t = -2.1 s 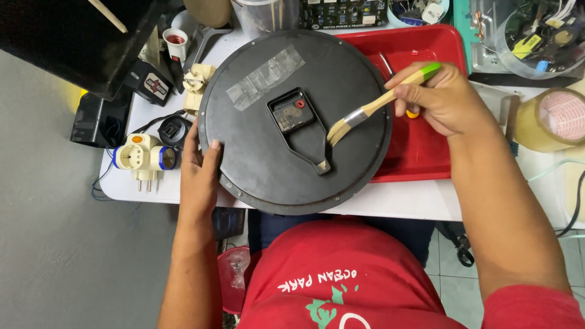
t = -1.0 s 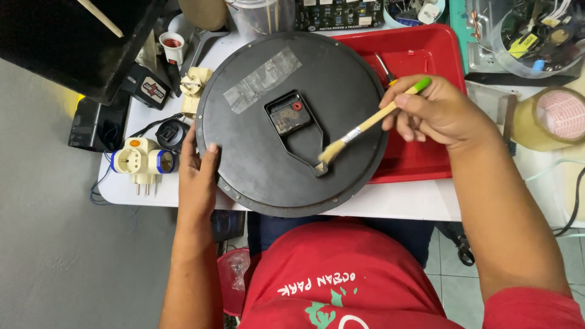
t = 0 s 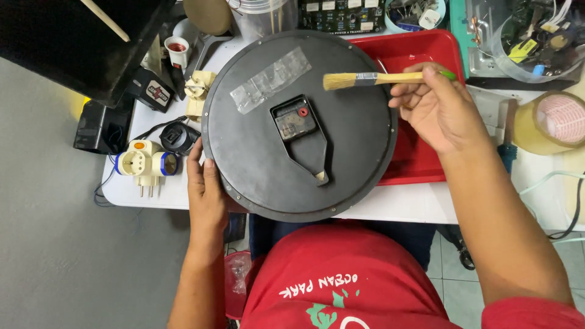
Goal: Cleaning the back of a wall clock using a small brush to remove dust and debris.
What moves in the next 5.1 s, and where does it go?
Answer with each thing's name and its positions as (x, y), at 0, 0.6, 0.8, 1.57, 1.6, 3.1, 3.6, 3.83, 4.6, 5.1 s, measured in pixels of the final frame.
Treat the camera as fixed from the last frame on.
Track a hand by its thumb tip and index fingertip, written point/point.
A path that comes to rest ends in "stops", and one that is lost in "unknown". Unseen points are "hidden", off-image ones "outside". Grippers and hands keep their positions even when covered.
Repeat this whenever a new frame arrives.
wooden paintbrush with green tip: (389, 79) (395, 101) (396, 99) (478, 57) (484, 58) (519, 25) (515, 14) (461, 63) (382, 153) (370, 131)
left hand: (206, 159)/(200, 137) (210, 133)/(210, 114) (210, 131)/(210, 112) (208, 130)/(209, 111) (208, 130)/(208, 111) stops
right hand: (425, 70)/(408, 73) (437, 94)/(418, 95) (437, 92)/(418, 93) (487, 71)/(477, 65) (503, 68)/(494, 60) outside/(545, 6) outside/(537, 2) (517, 53)/(489, 53) (408, 153)/(397, 136) (391, 126)/(385, 113)

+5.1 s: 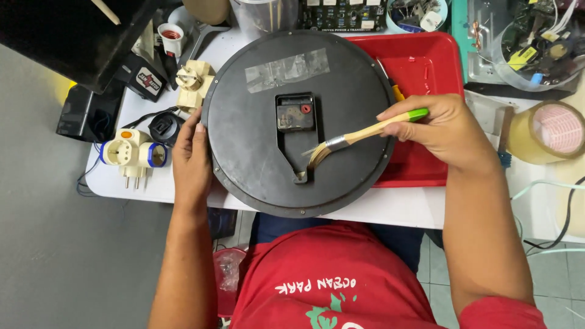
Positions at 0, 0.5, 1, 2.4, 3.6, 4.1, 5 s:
wooden paintbrush with green tip: (366, 133) (384, 149) (361, 137) (419, 75) (359, 144) (366, 129) (394, 128)
right hand: (388, 130)/(382, 116) (413, 139)/(409, 126) (384, 136)/(381, 121) (443, 83)/(442, 73) (378, 124)/(367, 128) (387, 107)/(376, 114) (423, 104)/(410, 111)

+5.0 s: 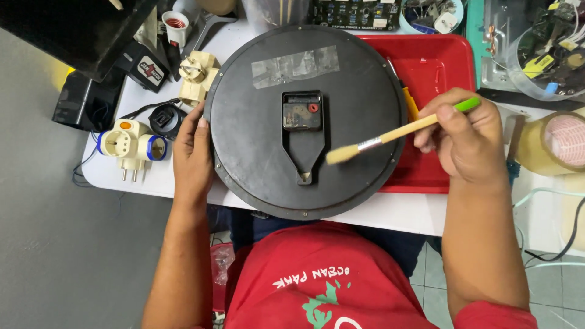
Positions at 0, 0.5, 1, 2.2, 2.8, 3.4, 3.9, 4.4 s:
wooden paintbrush with green tip: (403, 132) (381, 180) (333, 226) (421, 176) (371, 128) (383, 142) (387, 111) (423, 80)
right hand: (436, 108)/(421, 115) (395, 187)/(393, 178) (339, 256)/(341, 243) (466, 175)/(450, 171) (390, 109)/(379, 113) (412, 119)/(400, 124) (410, 94)/(399, 96) (465, 69)/(457, 67)

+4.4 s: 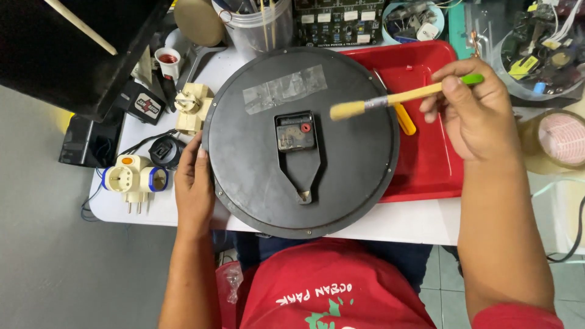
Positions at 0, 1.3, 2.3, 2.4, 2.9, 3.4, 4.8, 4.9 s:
wooden paintbrush with green tip: (407, 96) (409, 96) (450, 50) (432, 55) (371, 159) (350, 157) (356, 153) (361, 149)
left hand: (202, 154)/(203, 135) (201, 154)/(203, 135) (199, 155)/(199, 136) (197, 160)/(203, 142) (211, 184)/(200, 162) stops
right hand: (446, 83)/(438, 82) (441, 88)/(435, 86) (469, 79)/(472, 77) (451, 89)/(450, 75) (399, 145)/(381, 142) (378, 146)/(358, 138) (368, 154)/(359, 138) (375, 149)/(367, 135)

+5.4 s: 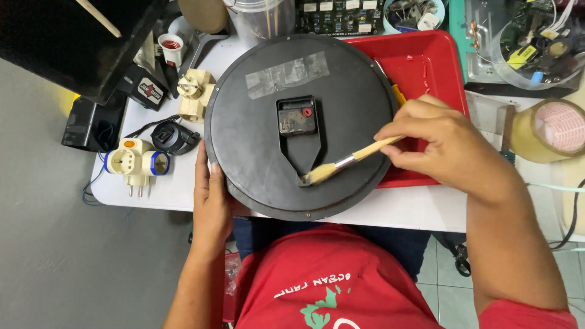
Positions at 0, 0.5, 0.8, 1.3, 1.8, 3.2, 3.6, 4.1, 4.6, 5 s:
wooden paintbrush with green tip: (366, 152) (382, 104) (407, 68) (389, 82) (400, 99) (430, 164) (431, 155) (286, 241) (344, 222) (341, 199)
left hand: (215, 165)/(203, 142) (215, 165)/(203, 142) (215, 166)/(203, 143) (204, 146)/(198, 119) (202, 130)/(203, 108) (308, 235)/(274, 186) (305, 238)/(289, 197) (229, 201)/(205, 171) (236, 203)/(206, 170) (237, 196)/(198, 165)
right hand: (385, 147)/(378, 139) (401, 106)/(398, 96) (419, 84)/(417, 83) (405, 100)/(401, 100) (417, 117)/(413, 113) (432, 180)/(438, 163) (429, 199)/(429, 183) (299, 261)/(288, 251) (341, 245)/(339, 231) (349, 197)/(341, 195)

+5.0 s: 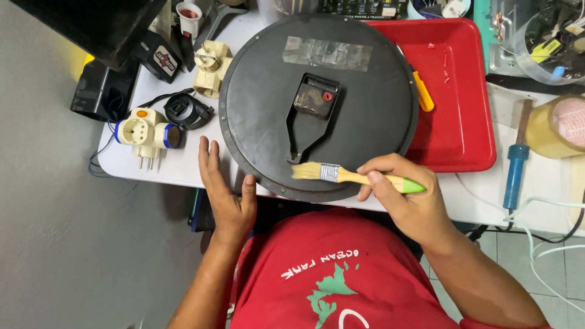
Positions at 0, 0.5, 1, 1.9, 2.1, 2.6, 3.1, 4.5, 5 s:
wooden paintbrush with green tip: (358, 178) (415, 152) (380, 143) (359, 156) (367, 149) (394, 181) (384, 140) (363, 161) (456, 106)
left hand: (251, 172)/(212, 138) (251, 170)/(211, 137) (252, 169)/(210, 136) (281, 166)/(279, 146) (285, 167)/(283, 150) (282, 165)/(283, 149) (281, 165)/(286, 153) (284, 151)/(289, 143) (308, 166)/(283, 143)
right hand: (367, 177)/(358, 175) (430, 149)/(414, 148) (393, 136)/(383, 139) (363, 155)/(364, 151) (372, 152)/(374, 145) (408, 189)/(406, 169) (390, 152)/(394, 136) (371, 170)/(370, 161) (485, 117)/(470, 109)

